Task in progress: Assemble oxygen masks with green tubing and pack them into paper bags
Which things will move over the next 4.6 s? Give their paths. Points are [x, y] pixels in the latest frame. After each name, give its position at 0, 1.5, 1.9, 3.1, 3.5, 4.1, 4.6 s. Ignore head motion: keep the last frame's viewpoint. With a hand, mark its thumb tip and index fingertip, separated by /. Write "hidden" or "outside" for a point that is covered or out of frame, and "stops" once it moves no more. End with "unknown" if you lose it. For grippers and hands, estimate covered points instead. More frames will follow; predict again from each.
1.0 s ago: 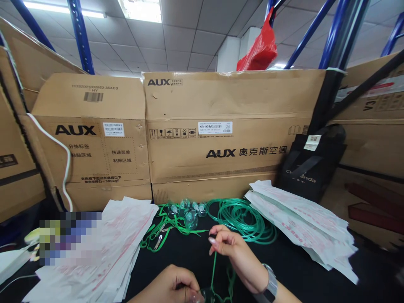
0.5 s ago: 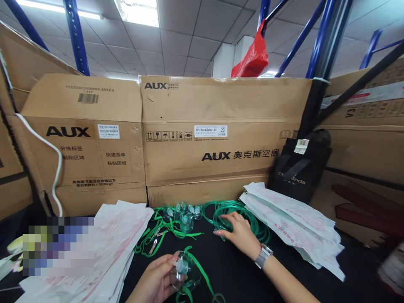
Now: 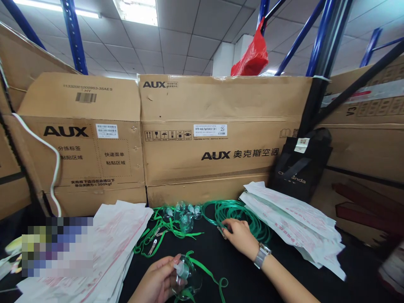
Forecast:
clear oxygen mask with green strap: [185, 277] hidden hidden [177, 292] [172, 289] [173, 293] [170, 293]
coil of green tubing: [235, 221] [215, 227] [200, 234] [194, 248] [194, 251] [196, 251] [199, 258]
left hand: [184, 257]/[179, 263] [197, 275]/[188, 261] [198, 266]/[201, 264] [182, 251]/[171, 245] [181, 255]/[178, 258] [182, 250]/[185, 248] [181, 253]/[171, 251]
right hand: [224, 226]/[221, 225] [243, 207]/[242, 212] [230, 219]/[231, 226] [220, 236]/[215, 233] [218, 236]/[215, 236] [228, 235]/[230, 243] [216, 232]/[216, 231]

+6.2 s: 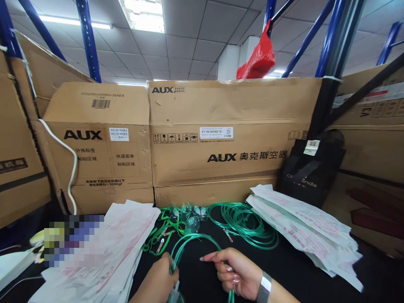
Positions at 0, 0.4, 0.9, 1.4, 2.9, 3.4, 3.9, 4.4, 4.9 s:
clear oxygen mask with green strap: [175, 297] [174, 295] hidden hidden [184, 268] [180, 257] [180, 258] [182, 268] [185, 267]
coil of green tubing: [202, 273] [199, 272] [204, 264] [214, 269] [219, 278] [224, 277] [225, 276] [226, 286] [224, 287]
left hand: [176, 270]/[175, 267] [182, 272]/[178, 268] [198, 267]/[188, 270] [194, 261]/[191, 285] [197, 283]/[186, 246] [182, 246]/[181, 246] [183, 247]/[182, 247] [195, 277]/[190, 263] [195, 276]/[190, 251]
right hand: [215, 260]/[207, 257] [209, 273]/[197, 261] [203, 257]/[198, 256] [215, 243]/[210, 237] [204, 240]/[206, 250] [211, 233]/[214, 246] [212, 233]/[216, 247] [208, 258]/[202, 255] [204, 259]/[202, 262]

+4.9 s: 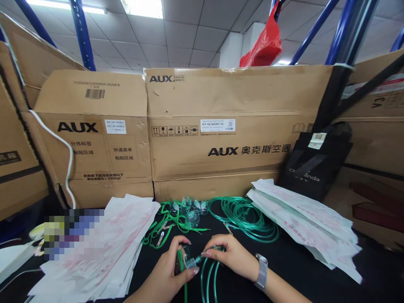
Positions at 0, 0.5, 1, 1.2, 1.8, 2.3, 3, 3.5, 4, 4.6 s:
clear oxygen mask with green strap: [185, 260] [186, 260] [189, 260] [187, 254] [180, 270] hidden hidden hidden [196, 245] [201, 239]
coil of green tubing: [224, 280] [221, 278] [221, 277] [217, 272] [220, 279] [210, 281] [207, 282] [205, 282] [211, 274] [213, 266]
white paper bag with red print: [117, 242] [117, 242] [117, 242] [117, 242] [117, 242] [117, 242] [117, 242] [117, 242] [119, 239] [141, 235]
left hand: [195, 269]/[190, 245] [196, 264]/[189, 245] [198, 264]/[191, 246] [199, 255]/[192, 240] [193, 252]/[192, 254] [190, 255]/[194, 261] [193, 269]/[200, 252] [188, 265]/[199, 244] [138, 229]/[140, 221] [155, 236]/[156, 227]
right hand: [204, 253]/[203, 255] [202, 249]/[208, 255] [200, 250]/[208, 255] [202, 239]/[207, 246] [207, 254]/[199, 241] [203, 256]/[192, 240] [210, 262]/[195, 249] [208, 268]/[191, 262] [217, 246]/[205, 243] [221, 237]/[213, 240]

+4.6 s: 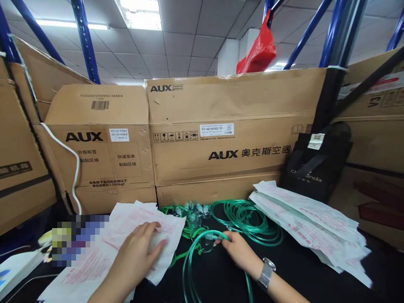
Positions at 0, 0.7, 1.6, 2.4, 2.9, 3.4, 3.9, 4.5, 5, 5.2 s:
clear oxygen mask with green strap: [204, 243] [206, 248] [205, 249] [199, 241] [197, 242] [196, 242] [194, 246] [195, 252] stops
coil of green tubing: [217, 271] [234, 278] [243, 280] [233, 275] [229, 277] [226, 277] [221, 280] [217, 275] stops
small metal nose clip: hidden hidden hidden [169, 234] [169, 232] [173, 232] [183, 240] [187, 249] stops
left hand: [158, 241]/[159, 231] outside/[177, 294] unknown
right hand: [224, 241]/[216, 244] [228, 240]/[217, 245] [231, 240]/[218, 240] [230, 239]/[214, 235] [230, 242]/[213, 236] [226, 241]/[212, 237] [223, 244]/[209, 240] [217, 240]/[209, 236] stops

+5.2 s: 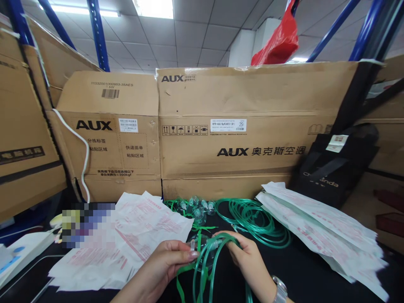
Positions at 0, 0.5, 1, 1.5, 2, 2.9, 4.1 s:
small metal nose clip: [193, 246] [190, 242] [190, 242] [191, 243] [191, 247] [191, 247] [187, 259]
left hand: [197, 255]/[191, 253] [196, 246]/[189, 243] [197, 249]/[187, 244] [196, 249]/[198, 241] [195, 243]/[183, 229] [199, 254]/[198, 235] [195, 277]/[189, 256]
right hand: [224, 237]/[216, 235] [223, 238]/[215, 235] [223, 238]/[215, 235] [224, 238]/[215, 237] [219, 239]/[213, 239] [227, 243]/[217, 240] [230, 251]/[214, 244]

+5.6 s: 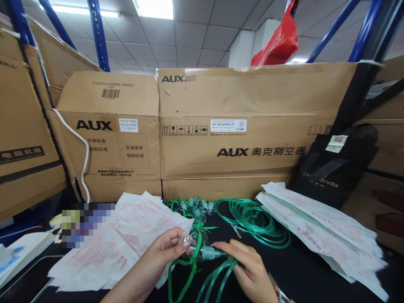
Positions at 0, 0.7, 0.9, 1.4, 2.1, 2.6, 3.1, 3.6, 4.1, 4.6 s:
left hand: [190, 245]/[190, 246] [190, 237]/[186, 248] [191, 240]/[189, 248] [189, 235]/[179, 252] [193, 241]/[190, 246] [193, 238]/[191, 246] [192, 239]/[188, 247] [192, 243]/[189, 249] [190, 243]/[184, 253] [191, 250]/[188, 253]
right hand: [232, 255]/[214, 245] [231, 258]/[213, 246] [231, 259]/[212, 248] [230, 265]/[209, 252] [233, 254]/[214, 244] stops

